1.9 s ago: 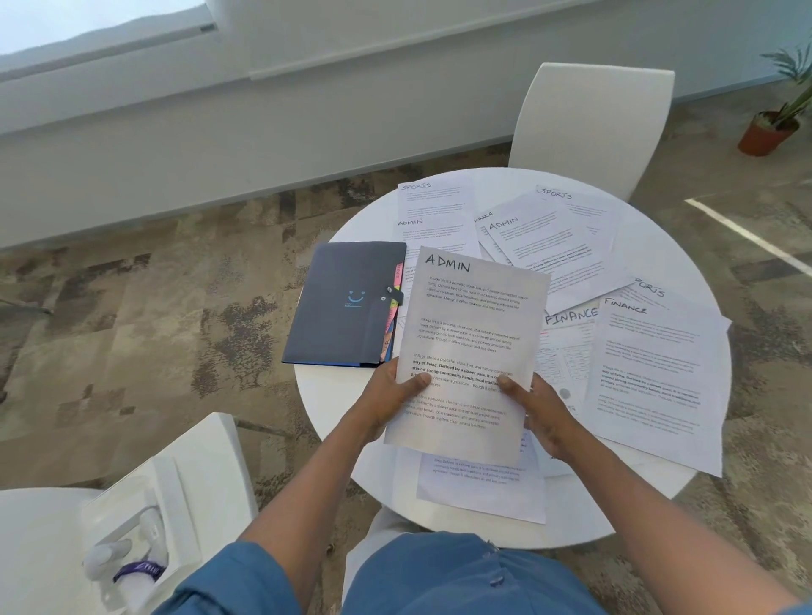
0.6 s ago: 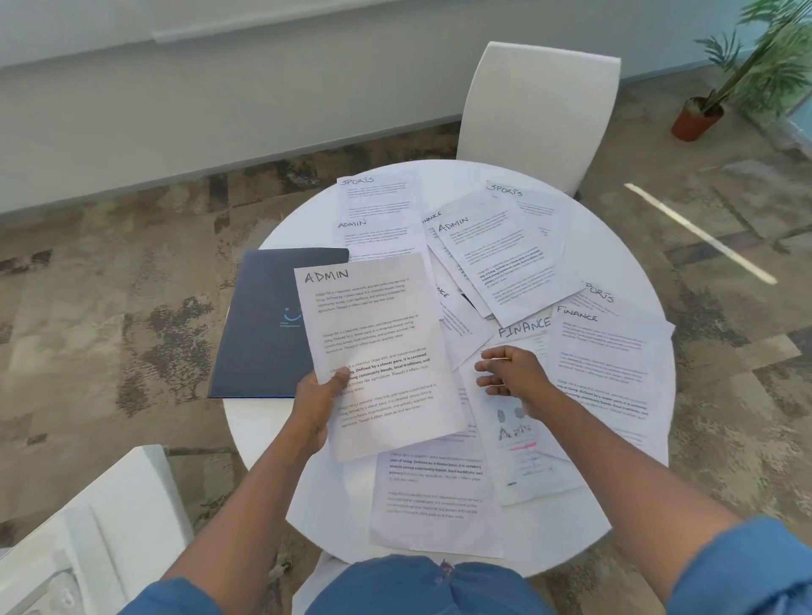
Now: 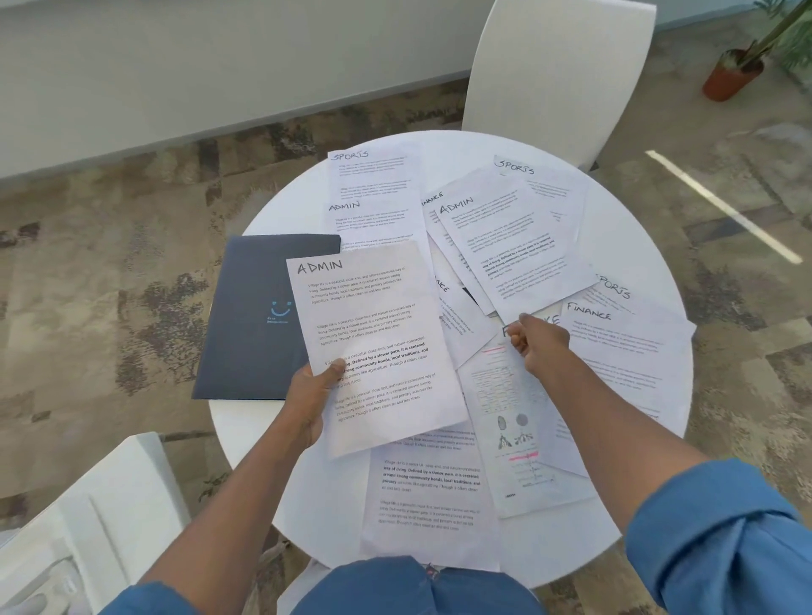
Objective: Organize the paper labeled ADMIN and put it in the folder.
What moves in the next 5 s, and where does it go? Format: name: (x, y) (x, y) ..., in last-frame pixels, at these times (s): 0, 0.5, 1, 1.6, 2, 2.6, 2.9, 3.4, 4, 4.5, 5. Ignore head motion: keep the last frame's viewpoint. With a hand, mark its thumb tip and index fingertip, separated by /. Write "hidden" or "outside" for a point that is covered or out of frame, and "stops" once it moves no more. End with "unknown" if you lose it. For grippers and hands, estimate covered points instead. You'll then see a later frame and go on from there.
paper sheet labeled ADMIN: (376, 346) (375, 348) (371, 350) (378, 352) (365, 346) (359, 348) (358, 357) (354, 375) (348, 400) hidden hidden
paper sheet labeled ADMIN: (510, 249) (513, 243) (494, 263) (492, 314) (497, 312) (492, 311) (485, 314) (490, 323) (460, 371) (403, 422) (379, 422)
left hand: (345, 362)/(345, 355) (344, 367)/(347, 360) (340, 367)/(342, 359) (350, 367)/(351, 359) (336, 361)/(337, 352) (332, 365)/(334, 357) (329, 373)/(332, 365) (317, 389)/(321, 381) (333, 413)/(339, 404) (360, 435)/(364, 416) (339, 447)/(345, 422)
right hand: (520, 321)/(515, 329) (509, 320)/(510, 322) (480, 343)/(478, 344) (491, 380)/(486, 392) (532, 324)/(550, 321) (523, 330)/(558, 320) (545, 333)/(543, 329) (555, 332)/(547, 329) (531, 391)/(527, 387) (479, 429)/(474, 425) (437, 433)/(443, 412)

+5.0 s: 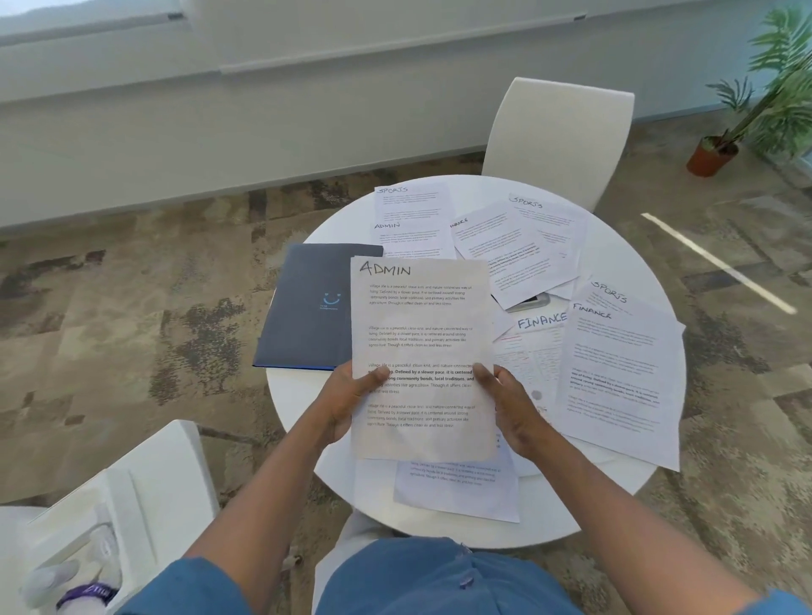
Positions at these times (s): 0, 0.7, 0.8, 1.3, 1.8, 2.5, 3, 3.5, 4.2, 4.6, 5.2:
paper sheet labeled ADMIN: (422, 359) (408, 358) (403, 351) (367, 334) (352, 320) (343, 325) (360, 345) (385, 363) hidden hidden hidden
paper sheet labeled ADMIN: (415, 246) (415, 246) (415, 246) (415, 246) (409, 252) (408, 250) (446, 249) (459, 272) (411, 350) (422, 346) (473, 324)
left hand: (392, 371)/(393, 363) (374, 372)/(375, 365) (369, 363)/(370, 357) (340, 344)/(342, 339) (330, 334)/(330, 327) (322, 340)/(322, 333) (335, 359)/(336, 350) (356, 364)/(361, 360) (380, 362)/(382, 358) (386, 361)/(393, 354) (422, 346)/(429, 347)
right hand: (470, 368)/(471, 368) (441, 363)/(443, 358) (435, 354)/(439, 353) (448, 305)/(458, 302) (434, 296)/(468, 283) (457, 285)/(459, 287) (502, 280)/(502, 277) (515, 327)/(512, 320) (477, 394)/(473, 385) (470, 363)/(486, 345) (500, 351)/(508, 344)

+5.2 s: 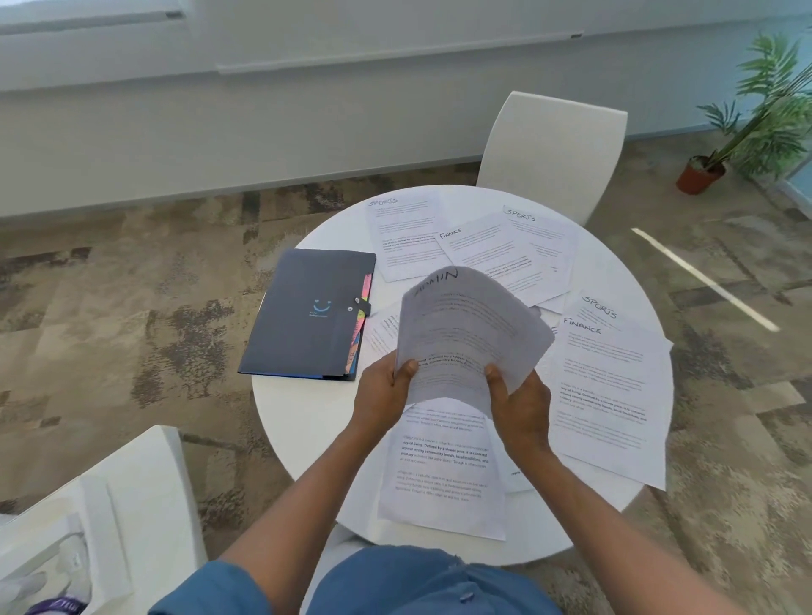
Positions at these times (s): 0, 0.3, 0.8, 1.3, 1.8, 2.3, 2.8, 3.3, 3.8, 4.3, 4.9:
paper sheet labeled ADMIN: (463, 339) (460, 372) (465, 371) (459, 375) (460, 371) (438, 364) (410, 359) (406, 345) (420, 340) stops
left hand: (412, 358)/(419, 359) (409, 392)/(412, 402) (407, 387)/(407, 395) (403, 392)/(407, 399) (411, 399)/(418, 413) (388, 386)/(395, 386) (362, 379)/(371, 375) (343, 354)/(352, 354) (356, 354)/(326, 320) (347, 358)/(327, 315) (322, 332)/(331, 316)
right hand: (490, 366)/(498, 359) (489, 402)/(490, 403) (496, 402)/(501, 419) (492, 410)/(498, 420) (490, 411)/(488, 417) (481, 392)/(474, 395) (452, 385)/(449, 380) (442, 363)/(443, 355) (458, 364)/(460, 355) stops

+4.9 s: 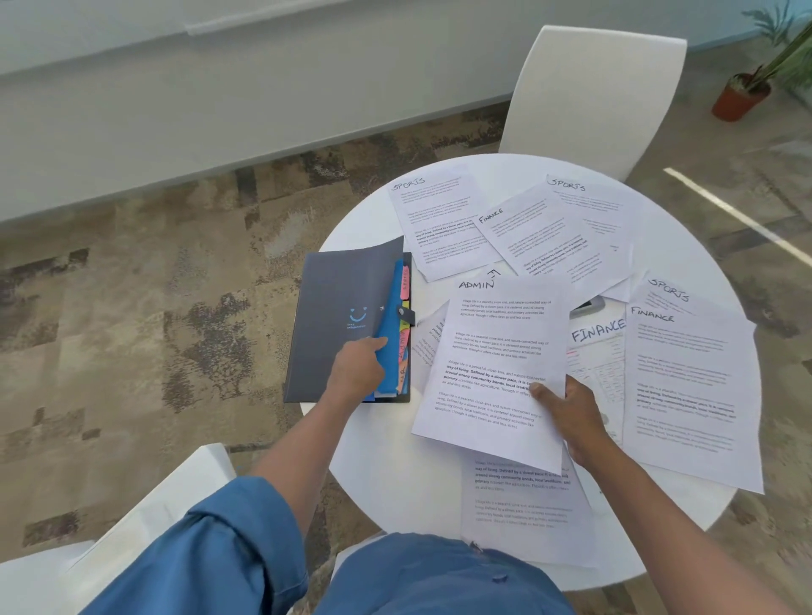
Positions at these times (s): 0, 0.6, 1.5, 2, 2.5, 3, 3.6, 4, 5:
paper sheet labeled ADMIN: (497, 368) (501, 374) (499, 371) (493, 372) (500, 374) (502, 373) (499, 376) (498, 377) (502, 396)
dark gray smiley folder: (345, 323) (338, 325) (334, 325) (344, 331) (339, 327) (342, 331) (345, 335) (346, 337) (357, 348)
left hand: (374, 360)/(380, 337) (383, 376)/(357, 348) (346, 377)/(355, 333) (358, 383)/(366, 370) (372, 400)/(350, 358) (369, 391)/(358, 357) (351, 404)/(361, 363) (362, 400)/(363, 364) (393, 419)/(387, 392)
right hand: (532, 385)/(532, 374) (538, 389)/(537, 379) (532, 386)/(533, 375) (529, 386)/(528, 374) (535, 388)/(534, 374) (539, 387)/(539, 375) (534, 391)/(534, 379) (535, 395)/(534, 381) (540, 411)/(536, 398)

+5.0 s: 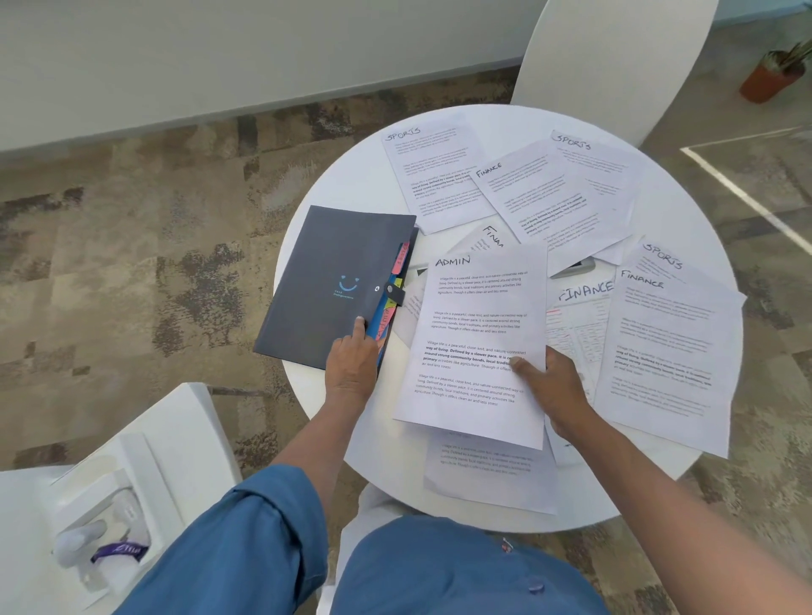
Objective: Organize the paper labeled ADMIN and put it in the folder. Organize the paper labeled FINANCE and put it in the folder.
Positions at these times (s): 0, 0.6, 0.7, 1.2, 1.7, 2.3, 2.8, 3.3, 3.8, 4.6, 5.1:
paper sheet labeled ADMIN: (477, 342) (481, 348) (479, 349) (477, 349) (461, 335) (415, 293) (379, 279) (371, 279) (363, 294) hidden hidden
dark gray smiley folder: (337, 289) (335, 290) (334, 289) (334, 289) (330, 288) (326, 278) (333, 276) (334, 265) stops
left hand: (368, 360)/(364, 334) (367, 360)/(361, 337) (365, 359)/(359, 339) (358, 358)/(355, 341) (342, 344)/(352, 320) (324, 329)/(332, 332) (329, 328)/(345, 319) (332, 310)/(347, 301) (338, 299)/(353, 283) (372, 324)/(378, 312) (407, 363)/(412, 331)
right hand: (513, 358)/(511, 347) (514, 364)/(512, 355) (513, 365)/(510, 356) (510, 366)/(507, 356) (495, 350)/(495, 341) (449, 304)/(451, 299) (395, 285)/(398, 282) (383, 291)/(383, 288) (370, 288)/(373, 283) (460, 330)/(468, 322) (512, 372)/(515, 361)

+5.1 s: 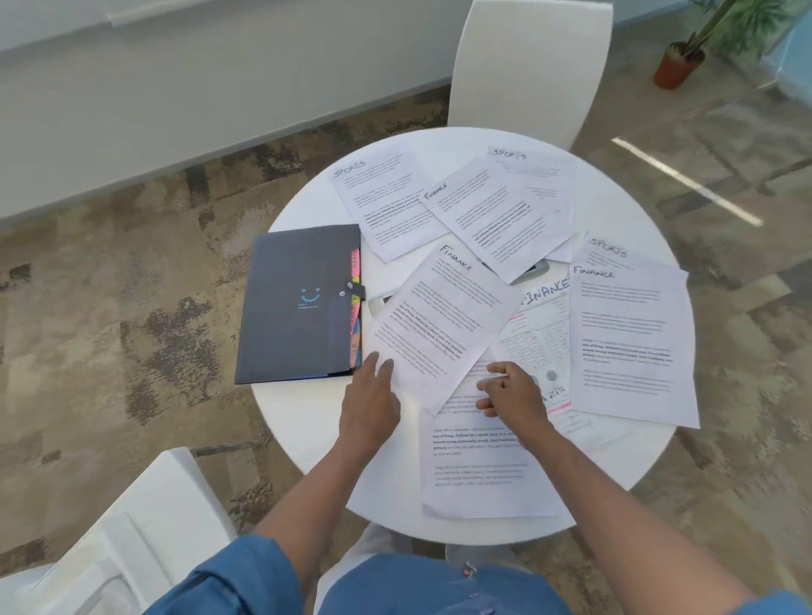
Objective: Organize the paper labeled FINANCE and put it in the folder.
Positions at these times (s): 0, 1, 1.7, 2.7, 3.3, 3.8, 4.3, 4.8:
paper sheet labeled FINANCE: (440, 322) (450, 321) (438, 317) (432, 341) (449, 343) (496, 361) (489, 364) (458, 340)
left hand: (386, 393)/(386, 360) (411, 353)/(405, 321) (394, 325)/(384, 295) (389, 332)/(396, 323) (406, 363)/(412, 347) (450, 384)/(451, 362) (459, 376)/(452, 363) (428, 351)/(424, 339)
right hand: (487, 384)/(489, 372) (496, 371)/(496, 356) (452, 374)/(462, 350) (475, 372)/(478, 352) (538, 370)/(536, 359) (565, 346)/(543, 362) (532, 366)/(527, 359) (544, 342)/(536, 340)

